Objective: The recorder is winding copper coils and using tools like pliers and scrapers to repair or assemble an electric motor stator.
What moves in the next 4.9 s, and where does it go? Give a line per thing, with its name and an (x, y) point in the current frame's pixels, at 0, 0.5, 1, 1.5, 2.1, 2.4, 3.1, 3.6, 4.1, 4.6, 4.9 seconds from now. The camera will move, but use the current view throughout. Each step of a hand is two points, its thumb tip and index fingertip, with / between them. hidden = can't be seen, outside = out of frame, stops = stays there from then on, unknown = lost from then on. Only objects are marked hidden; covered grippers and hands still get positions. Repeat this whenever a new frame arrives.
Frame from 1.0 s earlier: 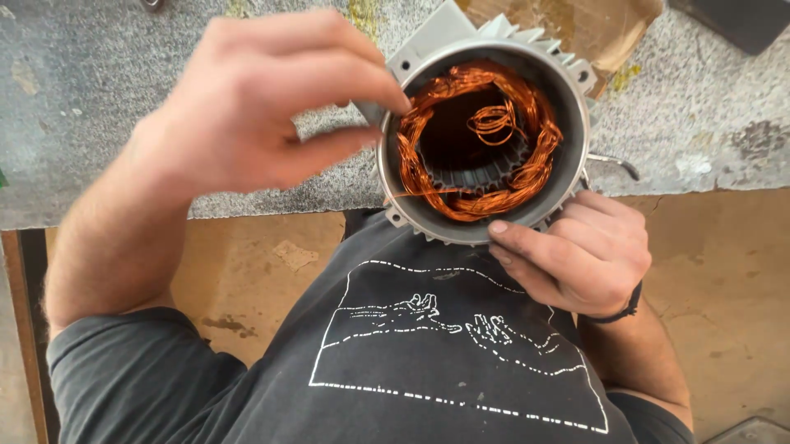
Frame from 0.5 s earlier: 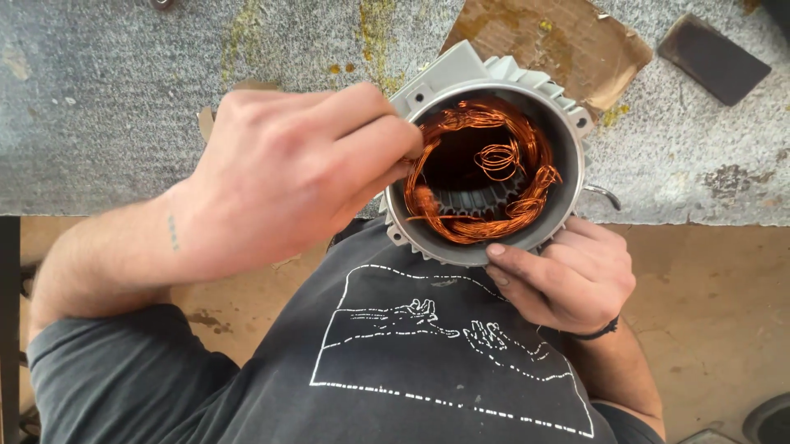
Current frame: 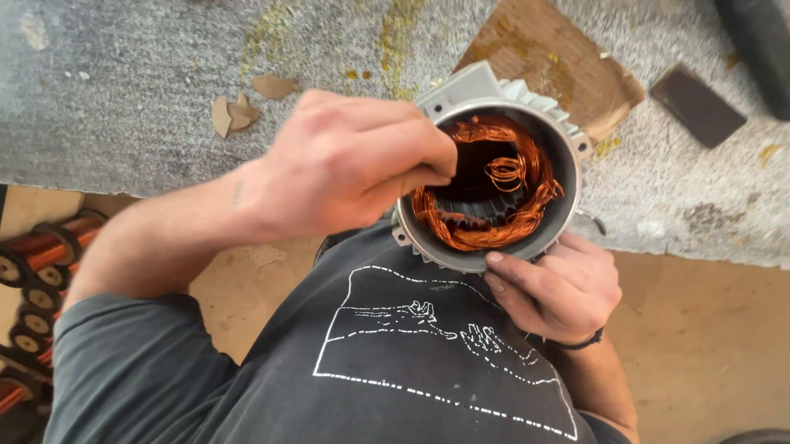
grey motor stator housing with copper windings: (489, 175) (507, 145) (483, 136) (465, 145) (463, 139) stops
thin copper wire lead: (435, 190) (426, 168) (392, 166) (388, 152) (365, 139) (354, 131) (313, 143) (345, 135) (312, 130) (338, 132) (263, 138)
left hand: (437, 176)/(434, 162) (380, 163)/(367, 143) (352, 165)/(346, 133) (337, 144)/(335, 124) (306, 160)/(298, 160) (301, 152)/(278, 149) (248, 191)/(239, 189) (276, 159)/(271, 152) (235, 155)/(209, 110) (269, 140)/(276, 124) (191, 191)/(189, 190)
right hand: (487, 262)/(496, 253) (520, 233)/(521, 215) (507, 227)/(509, 213) (484, 246)/(492, 229) (475, 234)/(486, 215) (470, 229)/(481, 211) (478, 223)/(490, 207) (473, 223)/(489, 209) (479, 222)/(494, 206) (476, 226)/(492, 210) (472, 230)/(498, 213)

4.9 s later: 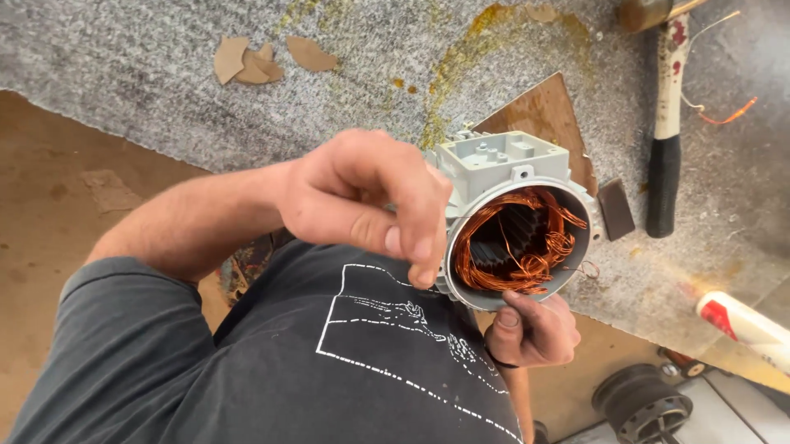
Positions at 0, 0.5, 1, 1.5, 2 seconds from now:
grey motor stator housing with copper windings: (515, 227) (524, 216) (524, 216) (524, 216) (519, 202)
thin copper wire lead: (472, 216) (489, 186) (529, 214) hidden hidden
left hand: (401, 250)/(412, 256) (422, 127)/(430, 131) (417, 213)/(419, 203) (448, 303)/(454, 284) (511, 250)/(533, 240)
right hand: (507, 306)/(514, 292) (553, 320)/(558, 305) (628, 308)/(633, 287) (608, 285)/(621, 272) (532, 264)/(553, 253)

